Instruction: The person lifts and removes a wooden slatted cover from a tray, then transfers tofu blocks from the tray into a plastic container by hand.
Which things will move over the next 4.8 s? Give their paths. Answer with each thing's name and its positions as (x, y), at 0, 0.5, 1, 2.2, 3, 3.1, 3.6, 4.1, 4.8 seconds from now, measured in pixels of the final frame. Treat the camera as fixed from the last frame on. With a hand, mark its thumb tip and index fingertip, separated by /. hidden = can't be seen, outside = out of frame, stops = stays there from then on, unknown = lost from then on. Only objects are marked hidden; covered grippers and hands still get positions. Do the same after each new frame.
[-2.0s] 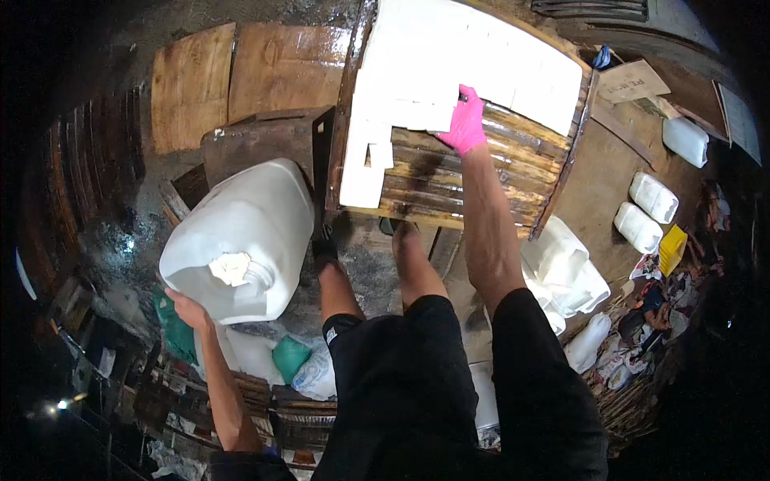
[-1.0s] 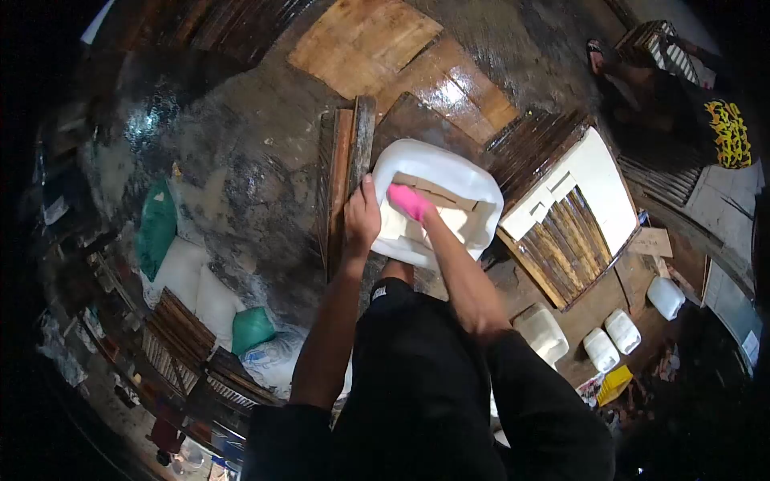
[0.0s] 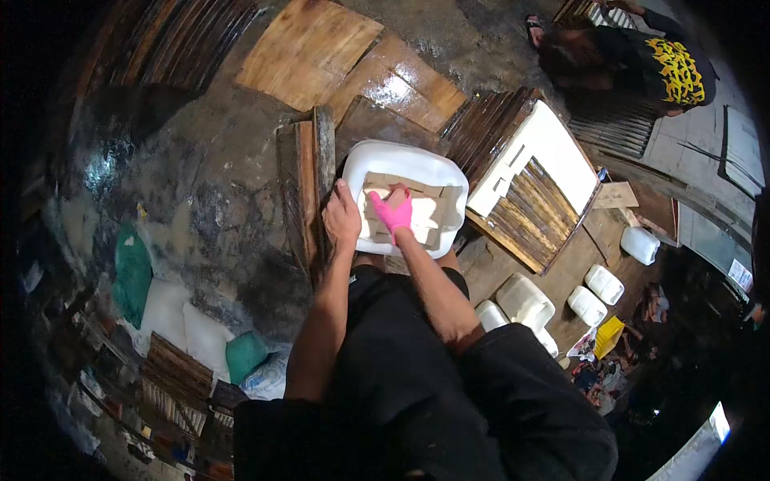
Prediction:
second bunch of white tofu blocks: hidden hidden (597, 196) (575, 226) (395, 214) (396, 215) (396, 211) hidden hidden
third bunch of white tofu blocks: hidden hidden hidden (562, 176) (562, 176) (562, 176) (562, 176) (562, 176) (573, 193)
left hand: (342, 184)/(343, 192) (345, 181)/(344, 193) (316, 190)/(305, 187) (328, 190)/(318, 194) (340, 182)/(340, 193) (341, 183)/(340, 194) (335, 191)/(330, 193) (318, 190)/(306, 191) (308, 196)/(294, 195)
right hand: (372, 194)/(392, 190) (379, 197)/(386, 196) (575, 220)/(566, 212) (593, 227)/(573, 211) (379, 190)/(380, 191) (380, 190)/(380, 190) (392, 196)/(398, 198) (580, 192)/(579, 191) (590, 199)/(577, 184)

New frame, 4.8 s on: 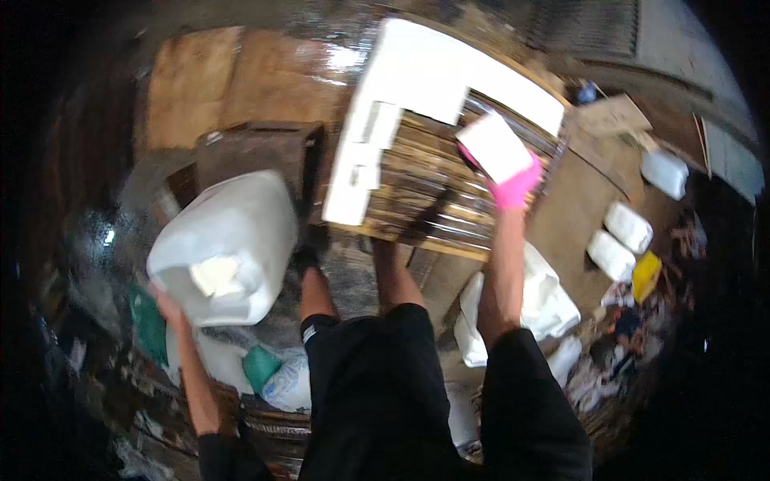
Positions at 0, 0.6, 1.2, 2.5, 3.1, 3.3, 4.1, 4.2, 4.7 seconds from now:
third bunch of white tofu blocks: (494, 147) (205, 286) (254, 257) hidden hidden hidden hidden hidden hidden
fourth bunch of white tofu blocks: (431, 100) (431, 100) (431, 100) (431, 100) (443, 111) (446, 173) (218, 251) (224, 253) (230, 252)
left hand: (155, 286)/(157, 281) (195, 294)/(209, 278) (233, 261)/(261, 252) (235, 284)/(228, 264) (234, 284)/(227, 264) (221, 287)/(218, 265) (183, 280)/(189, 268) (187, 267)/(198, 254) (190, 257)/(202, 243)
right hand: (530, 150)/(503, 127) (187, 295)/(189, 273) (226, 248)/(245, 236) (457, 111)/(466, 108) (479, 105)/(453, 95) (475, 169)/(460, 154) (204, 220)/(219, 212) (202, 217)/(218, 207) (208, 222)/(224, 206)

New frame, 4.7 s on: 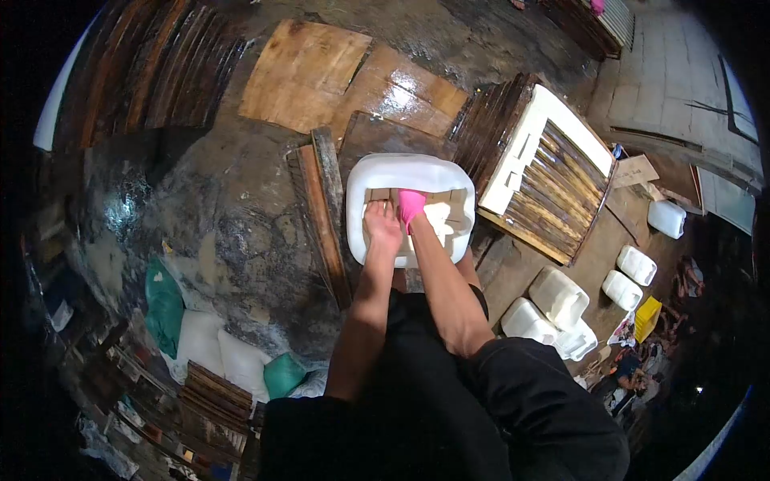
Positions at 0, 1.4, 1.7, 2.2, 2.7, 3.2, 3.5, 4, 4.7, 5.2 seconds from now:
fifth bunch of white tofu blocks: (600, 153) (600, 153) (600, 153) (597, 159) (565, 218) (425, 212) (433, 211) (437, 212) (444, 219) hidden
left hand: (371, 201)/(375, 196) (464, 203)/(442, 204) (472, 199)/(444, 206) (464, 202)/(437, 210) (526, 236)/(499, 227) (423, 204)/(424, 197) (427, 188)/(429, 184) (416, 200)/(415, 197) (425, 205)/(434, 201) (460, 196)/(452, 198)
right hand: (397, 176)/(410, 170) (614, 182)/(610, 179) (613, 165)/(613, 161) (614, 158)/(602, 152) (592, 216)/(573, 208) (444, 197)/(428, 197) (449, 180)/(438, 175) (454, 169)/(446, 166) (432, 198)/(452, 187) (589, 201)/(584, 197)

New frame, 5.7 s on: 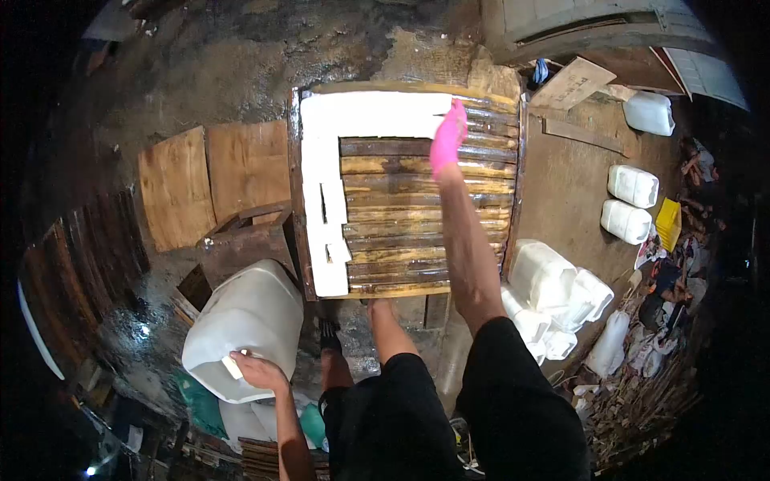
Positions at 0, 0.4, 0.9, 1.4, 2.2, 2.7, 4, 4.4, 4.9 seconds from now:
sixth bunch of white tofu blocks: (417, 115) (412, 119) (352, 295) (234, 365) (234, 363) (235, 364) hidden hidden hidden
seventh bunch of white tofu blocks: (344, 113) (344, 113) (344, 113) (344, 113) (344, 113) (344, 113) (353, 113) (375, 256) (249, 355)
left hand: (232, 354)/(240, 351) (233, 352)/(241, 351) (256, 383)/(236, 374) (207, 394)/(215, 374) (217, 414)/(221, 401) (214, 412)/(216, 402) (251, 359)/(246, 355) (251, 387)/(231, 382) (223, 378)/(229, 360)
right hand: (453, 107)/(453, 99) (447, 99)/(411, 98) (377, 295)/(361, 277) (226, 354)/(230, 347) (217, 361)/(222, 350) (223, 362)/(229, 347) (388, 92)/(349, 90) (380, 273)/(367, 251) (224, 354)/(227, 336)

